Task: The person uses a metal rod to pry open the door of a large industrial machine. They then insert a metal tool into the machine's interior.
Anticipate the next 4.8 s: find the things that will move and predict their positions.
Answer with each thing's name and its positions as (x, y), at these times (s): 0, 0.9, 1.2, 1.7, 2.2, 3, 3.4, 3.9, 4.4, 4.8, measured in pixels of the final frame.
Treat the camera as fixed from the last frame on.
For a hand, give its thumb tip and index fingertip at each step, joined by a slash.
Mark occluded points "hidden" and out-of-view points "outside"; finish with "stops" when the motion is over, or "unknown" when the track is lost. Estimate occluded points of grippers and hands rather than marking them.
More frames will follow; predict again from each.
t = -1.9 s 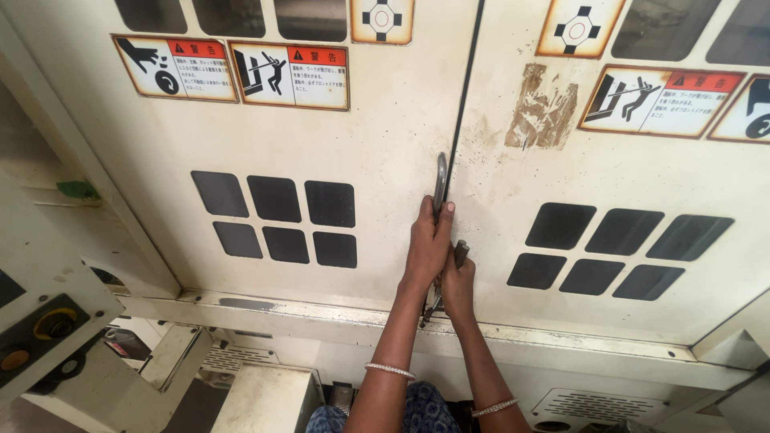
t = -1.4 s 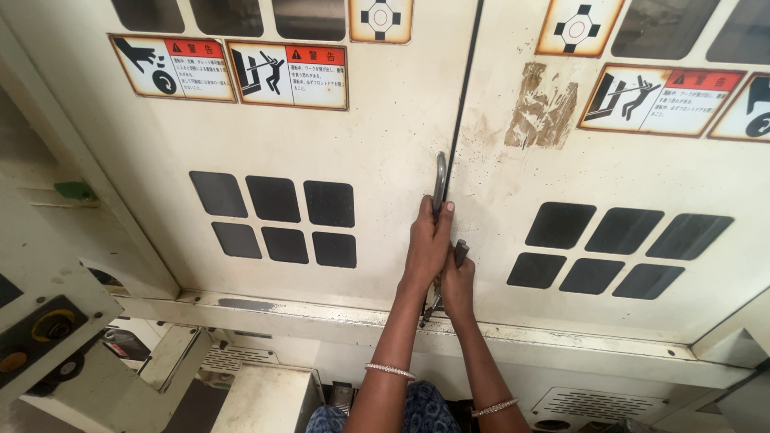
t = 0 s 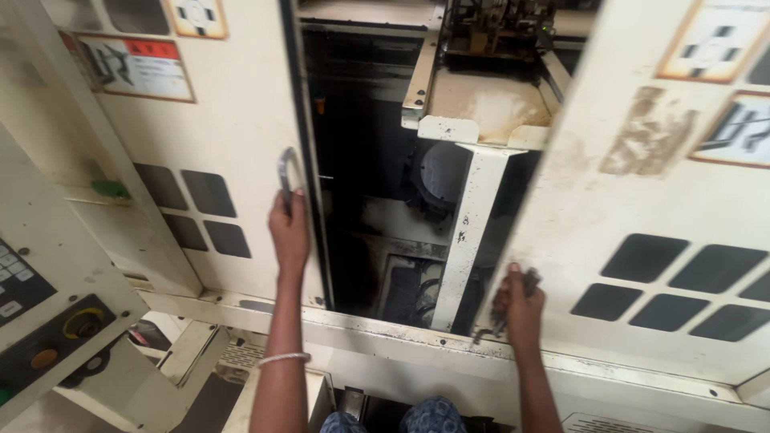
cream sliding machine door with handle and warning labels: (211, 144) (187, 148) (189, 146) (192, 148) (195, 152) (187, 153) (181, 154) (180, 153) (183, 147) (160, 156)
cream sliding machine door with handle and torn sticker patch: (662, 204) hidden hidden hidden hidden hidden hidden hidden hidden (601, 264)
bunch of short shiny metal rods: (529, 283) (380, 225) (349, 212) (350, 180) (340, 195) (349, 175) (351, 173) (349, 177) (366, 212) (548, 300)
left hand: (298, 190)/(303, 203) (229, 169)/(238, 186) (227, 171)/(236, 187) (222, 172)/(231, 188) (225, 172)/(234, 189) (222, 170)/(233, 184) (222, 171)/(232, 186) (219, 170)/(230, 189) (223, 171)/(233, 194) (233, 183)/(242, 204)
right hand: (513, 267)/(506, 291) (440, 268)/(437, 273) (354, 186)/(348, 189) (371, 167)/(356, 168) (354, 158)/(346, 170) (340, 170)/(342, 167) (339, 168)/(343, 167) (338, 173)/(341, 174) (350, 211)/(355, 212) (524, 289)/(561, 284)

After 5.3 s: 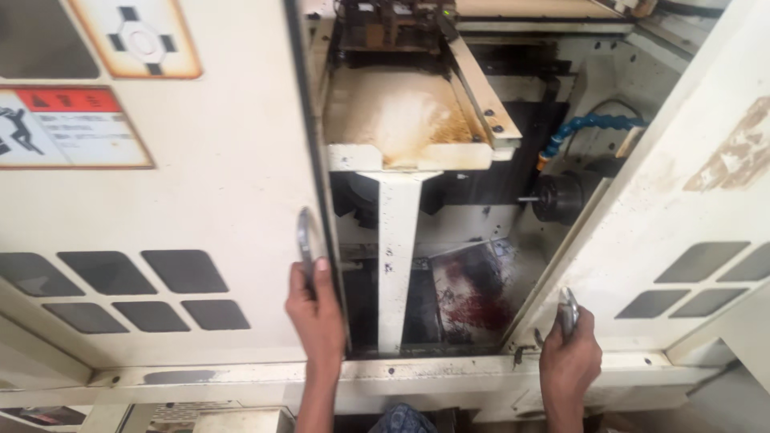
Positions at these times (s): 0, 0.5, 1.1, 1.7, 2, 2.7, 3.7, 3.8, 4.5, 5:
cream sliding machine door with handle and warning labels: (168, 204) (254, 209) stops
cream sliding machine door with handle and torn sticker patch: (680, 229) outside outside stops
bunch of short shiny metal rods: (565, 319) (646, 315) (578, 221) (547, 210) (704, 294) (684, 326) (698, 326) (704, 327) (694, 356) hidden
short steel rod: hidden hidden (490, 342) (492, 316) (508, 225) (532, 196) (546, 198) (548, 198) (555, 201) (556, 197)
left hand: (318, 262)/(328, 278) (513, 312)/(479, 299) (475, 318)/(484, 323) (477, 303)/(482, 298) (503, 228)/(501, 223) (529, 188)/(524, 187) (527, 198)/(537, 195) (531, 199)/(536, 198) (537, 199)/(542, 200) (539, 195)/(543, 196)
right hand: (560, 317)/(573, 309) (618, 306)/(644, 301) (555, 206)/(557, 194) (540, 206)/(546, 201) (675, 277)/(675, 276) (665, 298)/(670, 313) (680, 299)/(681, 308) (685, 300)/(684, 307) (672, 328)/(668, 349) (659, 335)/(651, 345)

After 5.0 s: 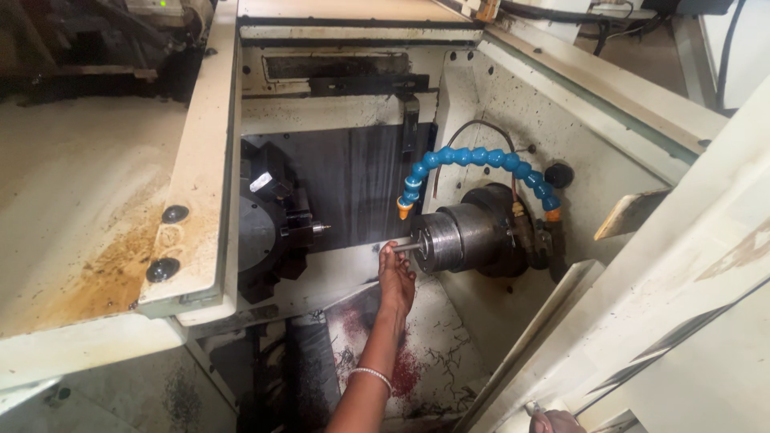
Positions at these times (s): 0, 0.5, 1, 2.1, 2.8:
short steel rod: (407, 247) (406, 250) (407, 250) (401, 245) (384, 238)
left hand: (387, 246)/(394, 245) (386, 248)/(393, 247) (388, 249)/(395, 247) (381, 244)/(391, 242) (373, 280)/(380, 278)
right hand: (535, 397)/(530, 408) (534, 407)/(533, 425) (527, 404)/(532, 423) (538, 409)/(539, 425) (513, 419)/(506, 423)

